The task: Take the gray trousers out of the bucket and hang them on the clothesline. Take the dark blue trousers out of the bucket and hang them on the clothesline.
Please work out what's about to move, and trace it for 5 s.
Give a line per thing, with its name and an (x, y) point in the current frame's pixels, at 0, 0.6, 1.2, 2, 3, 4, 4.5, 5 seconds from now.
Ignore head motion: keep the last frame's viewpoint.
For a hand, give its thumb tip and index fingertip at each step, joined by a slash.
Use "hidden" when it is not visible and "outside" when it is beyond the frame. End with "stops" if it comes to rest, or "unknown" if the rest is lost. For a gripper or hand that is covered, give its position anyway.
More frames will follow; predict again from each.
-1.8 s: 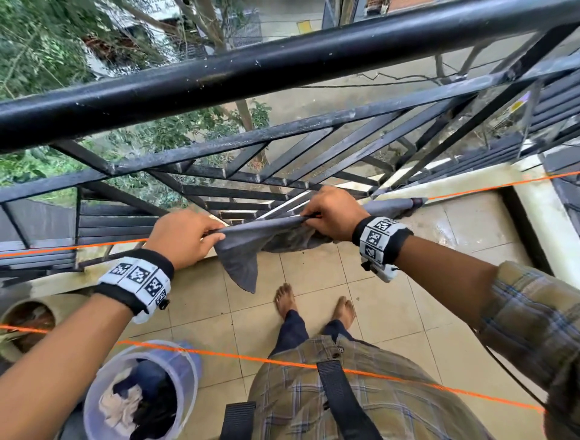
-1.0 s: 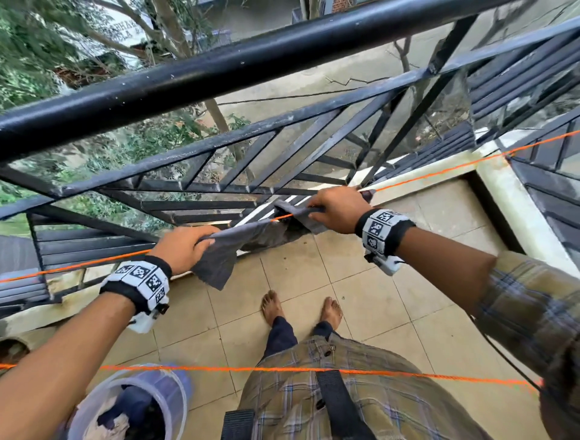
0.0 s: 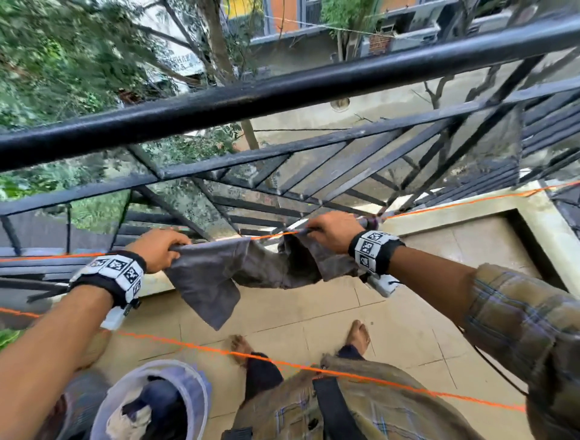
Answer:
gray trousers: (267, 261) (98, 268) (17, 286) outside outside outside outside outside
left hand: (172, 255)/(188, 248) outside outside outside outside outside outside outside
right hand: (309, 233)/(304, 230) (126, 248)/(129, 243) outside/(4, 260) outside outside outside outside/(46, 430) outside

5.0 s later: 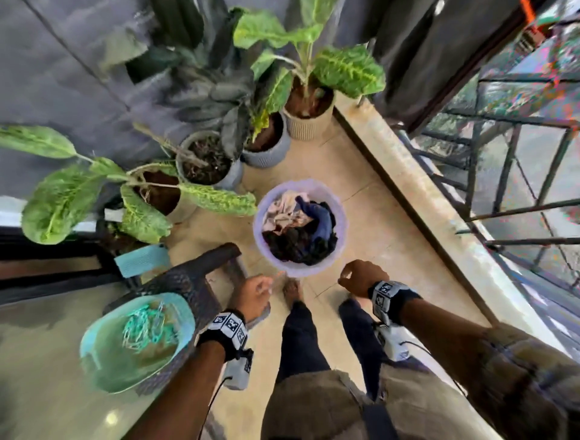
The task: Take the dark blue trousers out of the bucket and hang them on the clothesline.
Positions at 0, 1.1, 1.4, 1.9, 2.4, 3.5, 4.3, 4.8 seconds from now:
dark blue trousers: (317, 220) (310, 219) (309, 217) (306, 229) (328, 220) (310, 194) (343, 213) (352, 224)
left hand: (269, 289)/(273, 288) (254, 249)/(260, 244) (263, 251)/(271, 244) (300, 260)/(299, 222) (311, 214)/(323, 189) (241, 170)/(259, 131) (315, 221)/(311, 173) (369, 212)/(362, 169)
right hand: (337, 280)/(341, 277) (315, 231)/(312, 223) (307, 229)/(305, 223) (319, 238)/(320, 233) (336, 201)/(341, 195) (362, 212)/(372, 213) (347, 180)/(366, 176) (353, 207)/(352, 191)

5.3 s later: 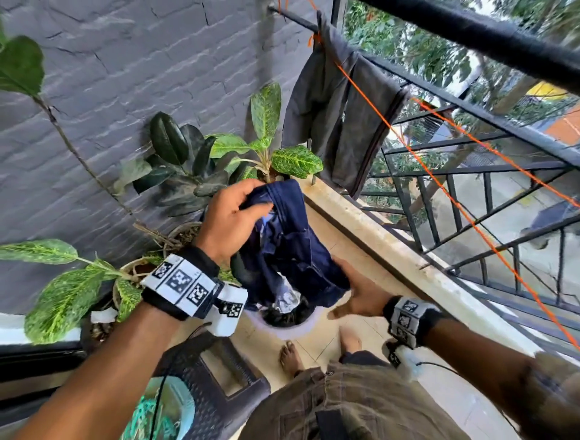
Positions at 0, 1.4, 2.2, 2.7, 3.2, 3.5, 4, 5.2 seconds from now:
dark blue trousers: (290, 249) (301, 282) (299, 245) (320, 253) (508, 280) outside outside outside
left hand: (270, 204)/(275, 198) (322, 272)/(301, 245) (306, 221)/(308, 220) (264, 286)/(261, 263) (364, 301)/(364, 225) (404, 335)/(401, 314) (406, 227)/(414, 203) unknown
right hand: (327, 318)/(324, 261) (316, 229)/(298, 243) (280, 270)/(317, 232) (360, 221)/(350, 220) outside/(557, 256) outside outside outside

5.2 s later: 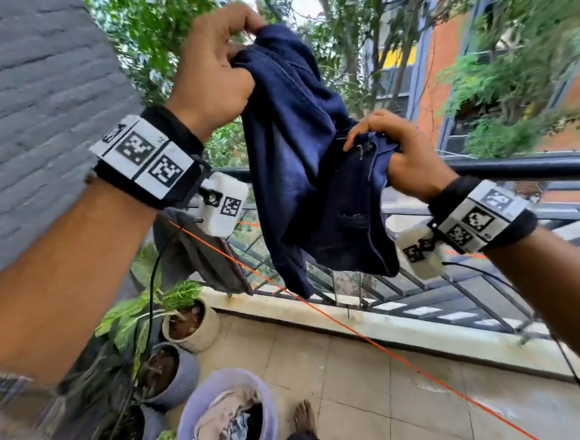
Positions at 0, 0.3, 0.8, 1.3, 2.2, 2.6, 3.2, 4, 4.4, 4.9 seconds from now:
dark blue trousers: (313, 172) (385, 238) (420, 285) (357, 262) (355, 270) (348, 258) (355, 243) (450, 185) (441, 212) (424, 281)
left hand: (248, 84)/(273, 46) (286, 176)/(303, 155) (302, 276)/(312, 275) (319, 266)/(333, 256) (310, 216)/(328, 212) (336, 198)/(349, 204) (327, 180)/(342, 183) (372, 131)/(385, 114) (387, 169)/(399, 167) (376, 249)/(390, 249)
right hand: (356, 154)/(348, 147) (461, 200)/(454, 197) (453, 218)/(438, 216) (380, 222)/(369, 229) (400, 262)/(384, 234) (413, 278)/(418, 261) (441, 273)/(431, 259) outside (557, 198)/(557, 179) (492, 283)/(500, 277)

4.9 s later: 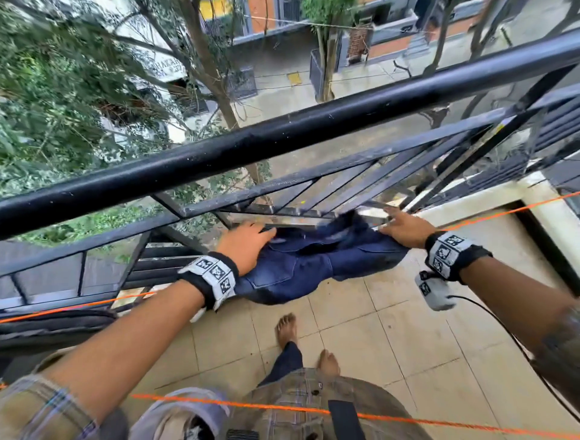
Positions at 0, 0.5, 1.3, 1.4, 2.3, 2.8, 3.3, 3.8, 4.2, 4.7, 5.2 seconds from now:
dark blue trousers: (317, 256) (319, 267) (319, 262) (320, 266) (323, 248) (309, 262) (314, 271) (312, 271) (298, 272) (289, 264) (296, 260)
left hand: (253, 245)/(270, 233) (222, 296)/(227, 278) (247, 290)/(246, 283) (246, 295)/(244, 297) (228, 250)/(233, 245) (230, 260)/(227, 243) (230, 296)/(246, 280) (263, 291)/(274, 277) (210, 310)/(212, 295) (202, 279)/(197, 262) (213, 271)/(212, 258)
right hand: (378, 227)/(382, 212) (408, 232)/(404, 229) (401, 246)/(408, 245) (407, 251)/(415, 254) (423, 201)/(423, 194) (282, 285)/(285, 285) (282, 274)/(280, 269) (296, 278)/(291, 263) (303, 259)/(297, 250) (300, 241)/(297, 244) (326, 232)/(322, 229)

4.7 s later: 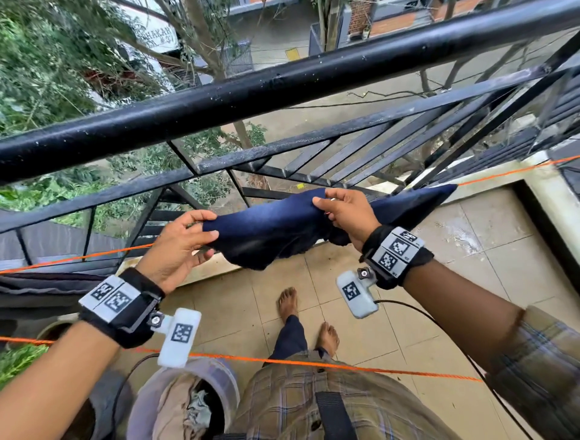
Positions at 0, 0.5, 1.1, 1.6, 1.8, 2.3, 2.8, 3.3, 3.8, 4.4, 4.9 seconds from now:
dark blue trousers: (306, 223) (311, 222) (323, 221) (338, 224) (352, 224) (360, 223) (348, 215) (328, 237) (230, 255) (131, 267) (128, 275)
left hand: (219, 236)/(214, 218) (227, 231)/(225, 219) (316, 249)/(324, 247) (375, 228)/(368, 231) (382, 217)/(377, 231) (365, 191)/(356, 189) (313, 217)/(312, 202) (255, 238)/(256, 237) (158, 261)/(164, 254) (25, 280)/(36, 263) (64, 275)/(78, 260)
right hand: (318, 201)/(316, 203) (341, 195)/(338, 191) (435, 204)/(442, 190) (447, 203)/(458, 202) (459, 196)/(466, 192) (434, 181)/(433, 177) (431, 187)/(427, 183) (356, 215)/(347, 207) (266, 235)/(263, 228) (153, 248)/(152, 242) (129, 257)/(129, 250)

